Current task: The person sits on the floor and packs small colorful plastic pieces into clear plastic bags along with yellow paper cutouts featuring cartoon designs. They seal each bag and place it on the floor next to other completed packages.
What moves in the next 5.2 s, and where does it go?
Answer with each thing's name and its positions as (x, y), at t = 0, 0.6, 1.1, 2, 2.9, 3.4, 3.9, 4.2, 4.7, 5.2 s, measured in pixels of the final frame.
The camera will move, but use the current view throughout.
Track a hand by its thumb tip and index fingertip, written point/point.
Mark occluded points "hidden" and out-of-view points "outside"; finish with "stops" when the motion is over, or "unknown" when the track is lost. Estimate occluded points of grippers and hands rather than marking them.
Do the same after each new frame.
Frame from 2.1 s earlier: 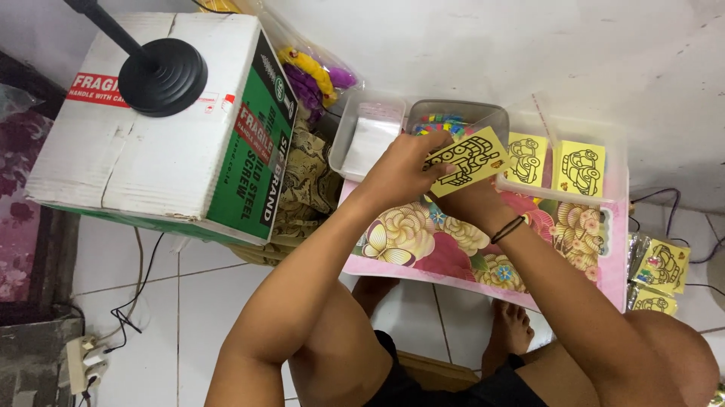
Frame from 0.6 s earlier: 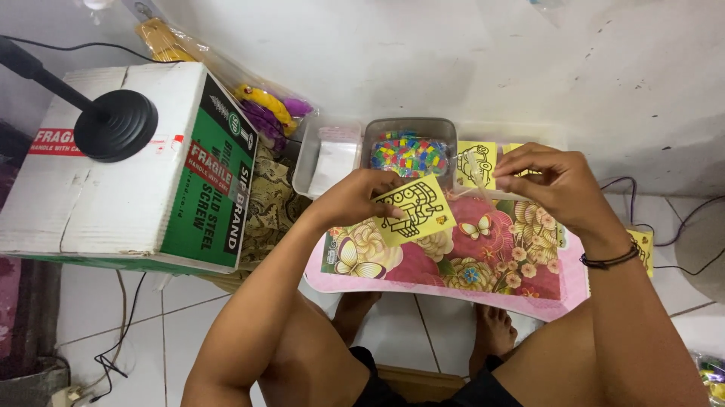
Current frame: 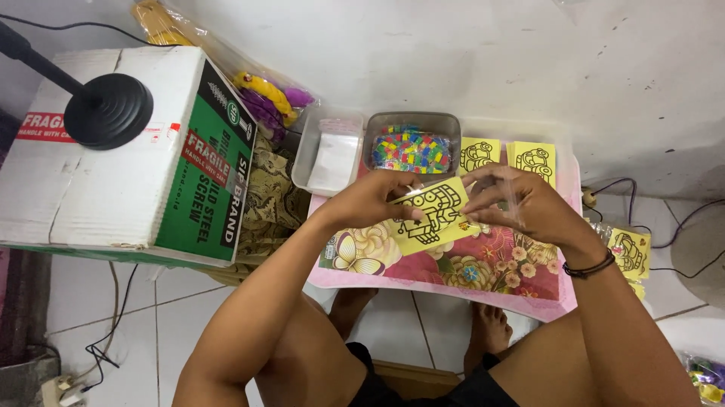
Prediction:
yellow card with train drawing: (431, 215) (433, 214) (429, 209) (423, 197) (417, 228) (378, 233) stops
clear plastic bag: (459, 207) (456, 204) (454, 200) (446, 190) (437, 218) (398, 231) (392, 230) stops
left hand: (417, 217)/(423, 199) (416, 230)/(423, 198) (414, 220)/(428, 187) (413, 212)/(420, 178) (404, 244)/(420, 209) (369, 241)/(390, 214) (366, 244)/(381, 217) stops
right hand: (473, 218)/(466, 212) (465, 205)/(465, 196) (469, 206)/(467, 198) (509, 161)/(465, 187) (463, 206)/(458, 207) (464, 189)/(458, 176) (444, 181)/(442, 178) (434, 177)/(435, 180) (440, 182)/(435, 177) (441, 179)/(434, 173)

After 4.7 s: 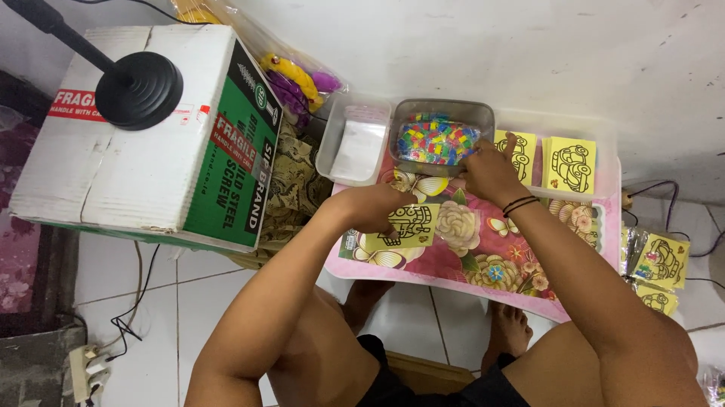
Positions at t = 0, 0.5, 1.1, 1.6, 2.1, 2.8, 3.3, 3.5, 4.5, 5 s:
yellow card with train drawing: (402, 226) (404, 226) (407, 225) (443, 201) (466, 211) (470, 214) (471, 215) (471, 216) (476, 222) (473, 169)
clear plastic bag: (420, 224) (423, 224) (426, 223) (462, 190) (484, 199) (489, 201) (489, 202) (489, 202) (489, 211) (478, 148)
small bunch of colorful plastic pieces: hidden hidden hidden (531, 175) (514, 181) (483, 194) (479, 207) (478, 206) (456, 225) (456, 182)
left hand: (393, 238)/(410, 211) (394, 239)/(413, 210) (397, 236)/(417, 206) (427, 221)/(438, 188) (449, 235)/(466, 184) (461, 236)/(465, 207) (460, 236)/(470, 206) (462, 236)/(472, 207) (468, 219)/(476, 216) (451, 161)/(456, 170)
right hand: (471, 178)/(465, 173) (472, 175)/(466, 169) (481, 166)/(480, 162) (549, 168)/(545, 154) (518, 182)/(511, 165) (514, 187)/(519, 157) (494, 192)/(492, 166) (496, 194)/(487, 178) (475, 208)/(477, 194) (581, 108)/(539, 123)

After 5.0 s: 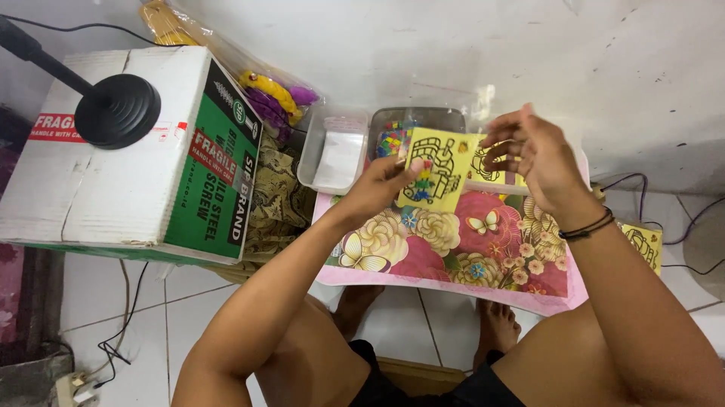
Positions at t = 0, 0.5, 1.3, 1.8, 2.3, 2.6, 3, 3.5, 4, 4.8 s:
yellow card with train drawing: (437, 170) (444, 169) (437, 179) (442, 172) (451, 178) (453, 179) (452, 171) (473, 183) (636, 184) (649, 365)
clear plastic bag: (441, 149) (443, 154) (436, 169) (442, 166) (451, 176) (453, 178) (452, 171) (473, 183) (636, 184) (649, 365)
small bunch of colorful plastic pieces: (423, 183) (434, 186) (427, 195) (432, 181) (443, 195) (447, 195) (446, 189) (465, 202) (608, 202) (629, 371)
left hand: (415, 162)/(423, 172) (411, 159)/(418, 149) (403, 150)/(399, 116) (414, 154)/(416, 148) (418, 162)/(416, 138) (416, 169)/(414, 132) (416, 163)/(405, 127) (435, 171)/(430, 131) (431, 178)/(429, 134) (397, 185)/(400, 148)
right hand: (529, 106)/(495, 123) (463, 177)/(474, 185) (464, 164)/(466, 138) (473, 161)/(475, 145) (482, 156)/(483, 145) (481, 152)/(483, 138) (483, 157)/(493, 136) (499, 174)/(513, 128) (667, 180)/(665, 161) (668, 377)/(673, 366)

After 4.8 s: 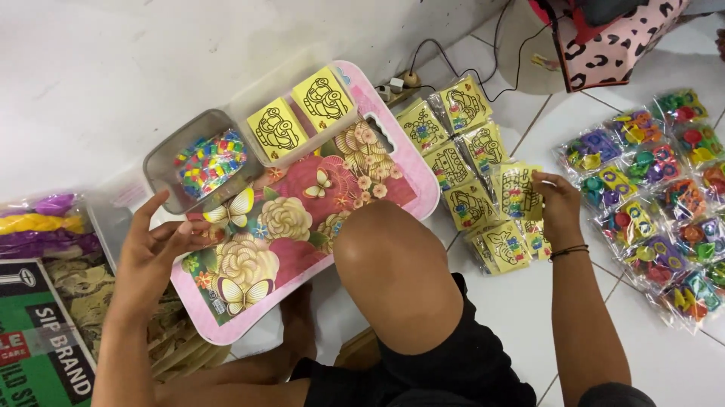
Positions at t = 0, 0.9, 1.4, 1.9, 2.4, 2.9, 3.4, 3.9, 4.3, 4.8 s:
yellow card with train drawing: (520, 190) (445, 123) (425, 131) (420, 130) (422, 128) hidden hidden hidden hidden hidden
clear plastic bag: (520, 190) (445, 123) (425, 131) (420, 130) (422, 128) hidden hidden hidden hidden hidden
clear plastic bag: hidden hidden hidden hidden hidden hidden hidden (175, 219) (141, 238) (146, 193)
left hand: (183, 230)/(165, 193) (188, 233)/(175, 205) (202, 230)/(192, 199) (208, 230)/(200, 199) (213, 247)/(218, 223) (237, 263)/(238, 242) (211, 294)/(204, 288) (205, 290)/(196, 291) (220, 278)/(212, 277) (179, 246)/(195, 232)
right hand: (538, 187)/(536, 177) (441, 125)/(444, 110) (424, 135)/(427, 127) (413, 149)/(422, 135) (444, 99)/(450, 78) (216, 40)/(193, 21) (170, 223)/(164, 224) (189, 222)/(181, 223) (151, 227)/(151, 230) (168, 195)/(169, 198)

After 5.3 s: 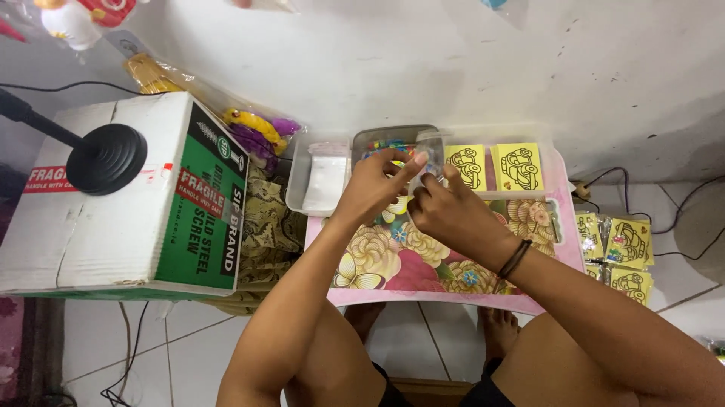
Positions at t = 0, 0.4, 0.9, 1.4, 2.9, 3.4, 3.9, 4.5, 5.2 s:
clear plastic bag: (428, 162) (437, 160) (457, 168) (462, 175) (454, 162) (447, 163) stops
left hand: (423, 161)/(411, 166) (424, 160)/(430, 161) (449, 172)/(440, 165) (454, 186)/(445, 177) (440, 180)/(433, 179) (433, 187)/(426, 183) (434, 186)/(424, 185) (430, 185)/(425, 184) (426, 183)/(422, 183)
right hand: (432, 195)/(428, 203) (431, 203)/(431, 202) (466, 170)/(493, 132) (478, 157)/(478, 157) (503, 152)/(506, 152) (501, 182)/(501, 174) (502, 176)/(502, 171) (507, 164)/(514, 171) (482, 172)/(505, 160)

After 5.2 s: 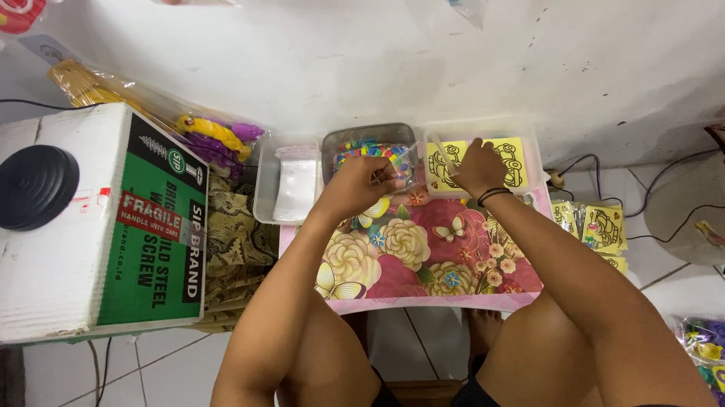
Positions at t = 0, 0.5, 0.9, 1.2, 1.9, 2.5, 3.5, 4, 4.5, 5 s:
clear plastic bag: (415, 162) (405, 161) (402, 162) (402, 162) (412, 165) (403, 157) (420, 169) (414, 179) (413, 186) (392, 181)
yellow card with car drawing: (446, 165) (439, 163) (434, 163) (436, 159) (476, 111) (438, 132) (400, 191) (390, 209) (388, 217) (368, 203)
left hand: (396, 187)/(392, 187) (390, 187)/(382, 187) (391, 188)/(385, 189) (390, 188)/(384, 188) (392, 187)/(393, 187) (389, 184)/(390, 190) (401, 185)/(405, 188) (402, 186)/(406, 189) (403, 187)/(405, 190) (385, 185)/(381, 182)
right hand: (455, 168)/(477, 154) (454, 174)/(465, 160) (447, 162)/(461, 160) (457, 153)/(458, 154) (494, 118)/(521, 75) (482, 111)/(492, 97) (457, 128)/(443, 140) (448, 133)/(429, 147) (431, 160)/(428, 167) (432, 171)/(437, 164)

